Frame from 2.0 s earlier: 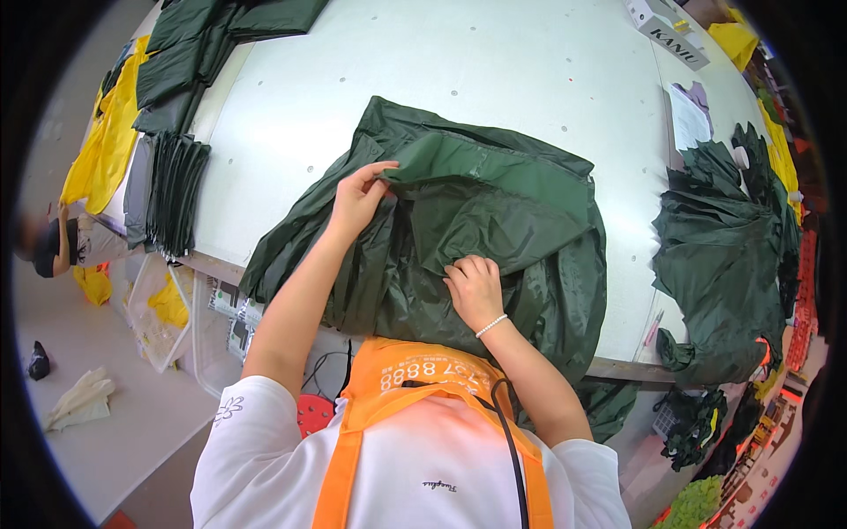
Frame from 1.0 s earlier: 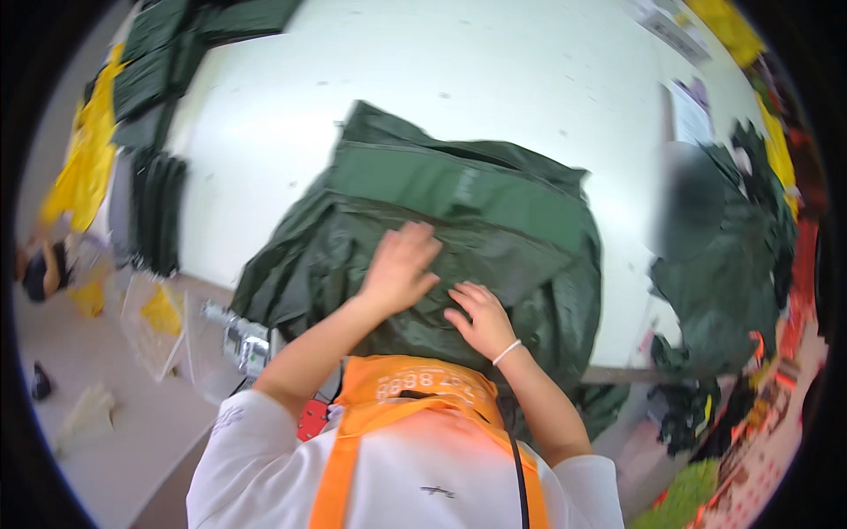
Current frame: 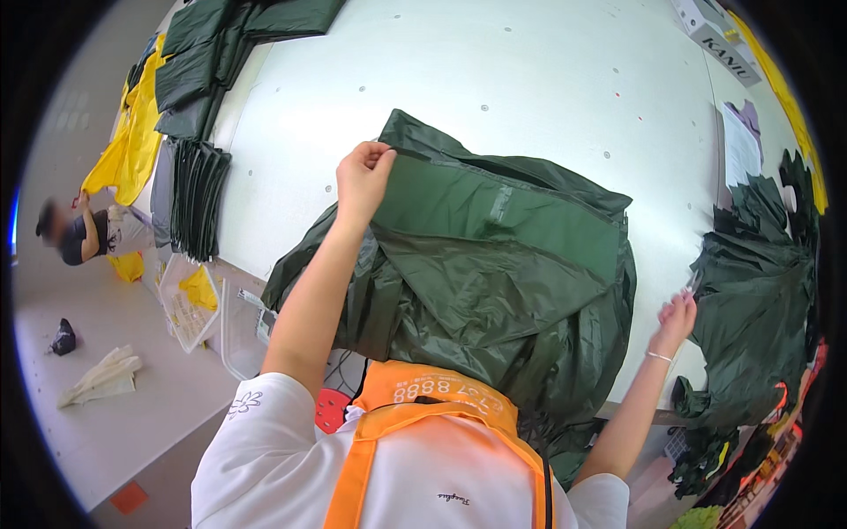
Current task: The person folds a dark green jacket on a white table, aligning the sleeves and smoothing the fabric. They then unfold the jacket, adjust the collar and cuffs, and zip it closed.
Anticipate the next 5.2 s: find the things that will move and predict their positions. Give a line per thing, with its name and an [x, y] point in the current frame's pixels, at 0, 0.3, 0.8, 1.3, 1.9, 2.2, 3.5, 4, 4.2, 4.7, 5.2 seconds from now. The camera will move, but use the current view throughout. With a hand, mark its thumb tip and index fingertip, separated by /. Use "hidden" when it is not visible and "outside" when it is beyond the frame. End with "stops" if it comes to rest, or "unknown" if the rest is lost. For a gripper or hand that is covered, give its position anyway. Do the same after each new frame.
dark green jacket: [470, 271] [457, 269] [443, 269] [441, 273] [442, 276] [444, 276] [489, 265] [492, 260] stops
pink thread snips: [691, 284] [504, 196] [474, 195] [474, 196] [454, 211] [452, 205] [580, 187] [597, 187] [616, 190] [597, 195] [612, 202]
left hand: [391, 153]/[387, 151] [425, 180]/[422, 173] [436, 192]/[434, 186] [437, 200]/[438, 194] [439, 202]/[434, 192] [441, 204]/[438, 195] [555, 195]/[563, 176] [574, 184]/[558, 181] [577, 180]/[573, 183] [578, 176]/[585, 170] [569, 159]/[572, 150]
right hand: [679, 293]/[678, 291] [501, 183]/[490, 179] [453, 199]/[457, 197] [455, 194]/[458, 193] [467, 210]/[472, 213] [463, 211]/[471, 212] [570, 191]/[574, 191] [582, 190]/[584, 193] [597, 191]/[595, 196] [588, 201]/[597, 198] [604, 207]/[616, 204]

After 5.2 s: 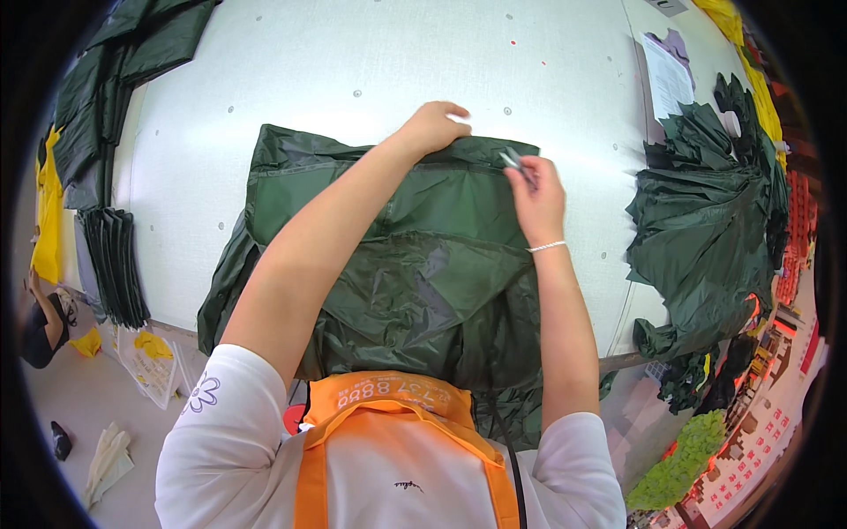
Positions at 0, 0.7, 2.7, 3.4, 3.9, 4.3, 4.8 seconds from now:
dark green jacket: [397, 251] [382, 272] [387, 273] [379, 272] [380, 264] stops
pink thread snips: [519, 168] [608, 285] stops
left hand: [464, 128]/[467, 116] [291, 246]/[280, 233] [382, 257]/[388, 242] [384, 220]/[387, 206] [366, 154]/[376, 141] [366, 142]/[365, 134] [380, 173]/[393, 153]
right hand: [513, 172]/[527, 165] [502, 251]/[507, 239] [404, 226]/[410, 223] [399, 223]/[398, 202] [410, 201]/[409, 193] [416, 173]/[424, 169] [417, 162]/[433, 166]

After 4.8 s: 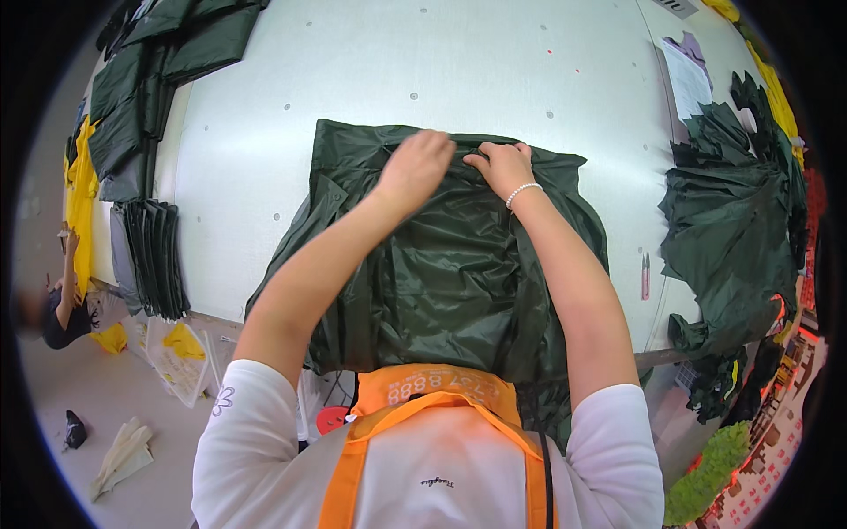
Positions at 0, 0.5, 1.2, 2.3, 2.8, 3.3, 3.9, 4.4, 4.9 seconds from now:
dark green jacket: [437, 251] [442, 252] [456, 252] [448, 256] [424, 312] [427, 362] [431, 358] stops
pink thread snips: [646, 276] [646, 276] [646, 276] [641, 268] [592, 287] [352, 356] [374, 342] [365, 362] [356, 381]
left hand: [436, 169]/[447, 150] [491, 193]/[489, 167] [531, 168]/[522, 166] [337, 182]/[332, 179] [329, 233]/[335, 218] [343, 277]/[346, 243] [355, 281]/[346, 235] [374, 291]/[373, 280] [374, 290]/[368, 273]
right hand: [468, 160]/[482, 165] [501, 182]/[501, 157] [538, 175]/[541, 170] [631, 265]/[642, 259] [537, 222]/[547, 203] [361, 274]/[370, 255] [376, 265]/[386, 265] [394, 266]/[398, 246] [397, 299]/[397, 277]

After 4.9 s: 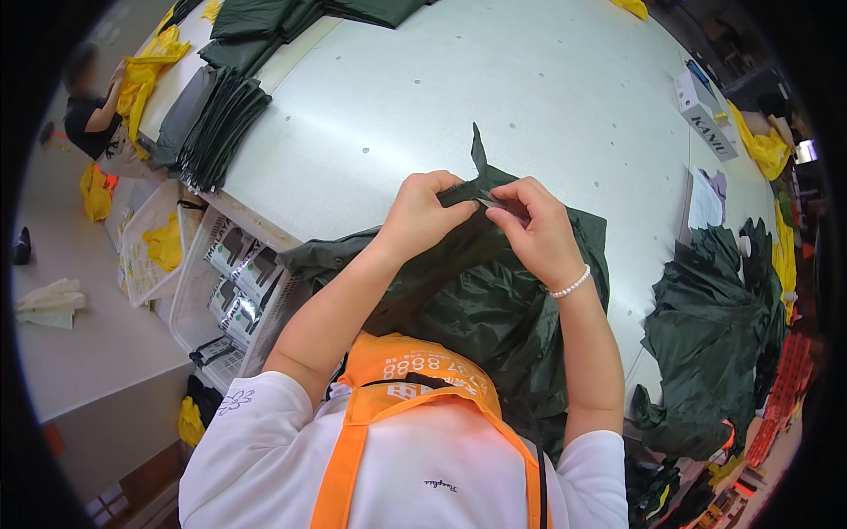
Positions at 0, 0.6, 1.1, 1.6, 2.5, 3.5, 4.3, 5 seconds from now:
dark green jacket: [483, 284] [482, 290] [482, 290] [481, 288] [475, 287] [476, 289] [478, 283] [492, 267]
pink thread snips: [495, 204] [486, 198] [481, 198] [501, 184] [514, 177] [516, 187] [490, 181] [624, 233]
left hand: [470, 206]/[466, 197] [470, 206]/[468, 198] [470, 204]/[468, 198] [466, 197]/[471, 186] [466, 186]/[470, 184] [465, 178]/[465, 176] [464, 177]/[465, 174] [424, 161]/[421, 156]
right hand: [493, 211]/[499, 198] [493, 208]/[496, 196] [490, 205]/[495, 196] [481, 183]/[487, 174] [493, 183]/[497, 166] [493, 183]/[503, 159] [486, 186]/[492, 170] [603, 221]/[605, 222]

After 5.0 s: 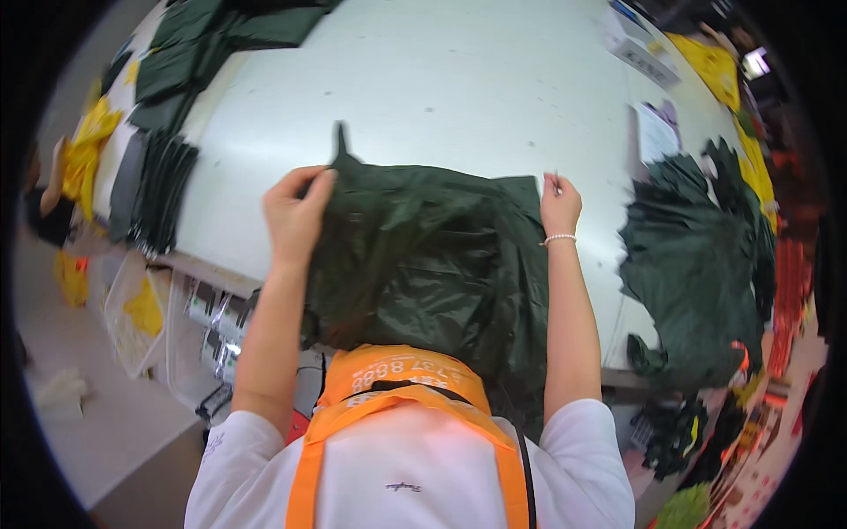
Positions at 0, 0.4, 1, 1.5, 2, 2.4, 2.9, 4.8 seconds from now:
dark green jacket: [430, 258] [403, 264] [385, 265] [362, 244] [399, 247] [386, 275] [381, 298] [452, 391]
pink thread snips: [557, 186] [574, 238] [630, 299] [633, 329] [627, 312] [619, 275] [542, 205] [631, 318]
left hand: [329, 174]/[328, 170] [358, 172]/[345, 155] [514, 261]/[483, 243] [487, 257]/[482, 244] [478, 227]/[474, 212] [504, 216]/[504, 210] [505, 201]/[503, 197] outside
right hand: [542, 180]/[545, 180] [550, 239]/[555, 241] [609, 297]/[620, 294] [485, 281]/[482, 265] [620, 313]/[631, 311] [605, 281]/[611, 274] [521, 219]/[524, 213] [481, 374]/[470, 358]

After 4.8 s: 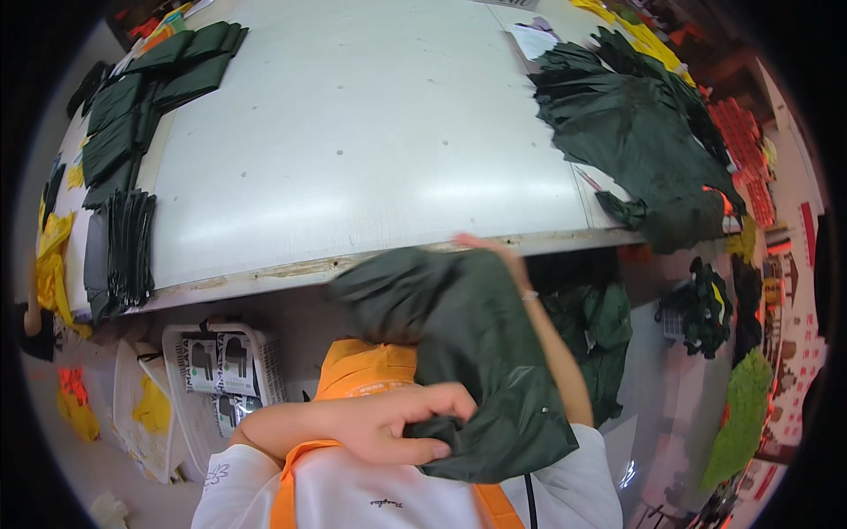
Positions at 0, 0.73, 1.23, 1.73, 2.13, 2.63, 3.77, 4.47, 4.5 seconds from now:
dark green jacket: [470, 344] [436, 114] [348, 169] [362, 188] [358, 188] [358, 188] [376, 168] stops
pink thread snips: [589, 180] [589, 180] [589, 180] [589, 180] [594, 187] [590, 192] [342, 192] stops

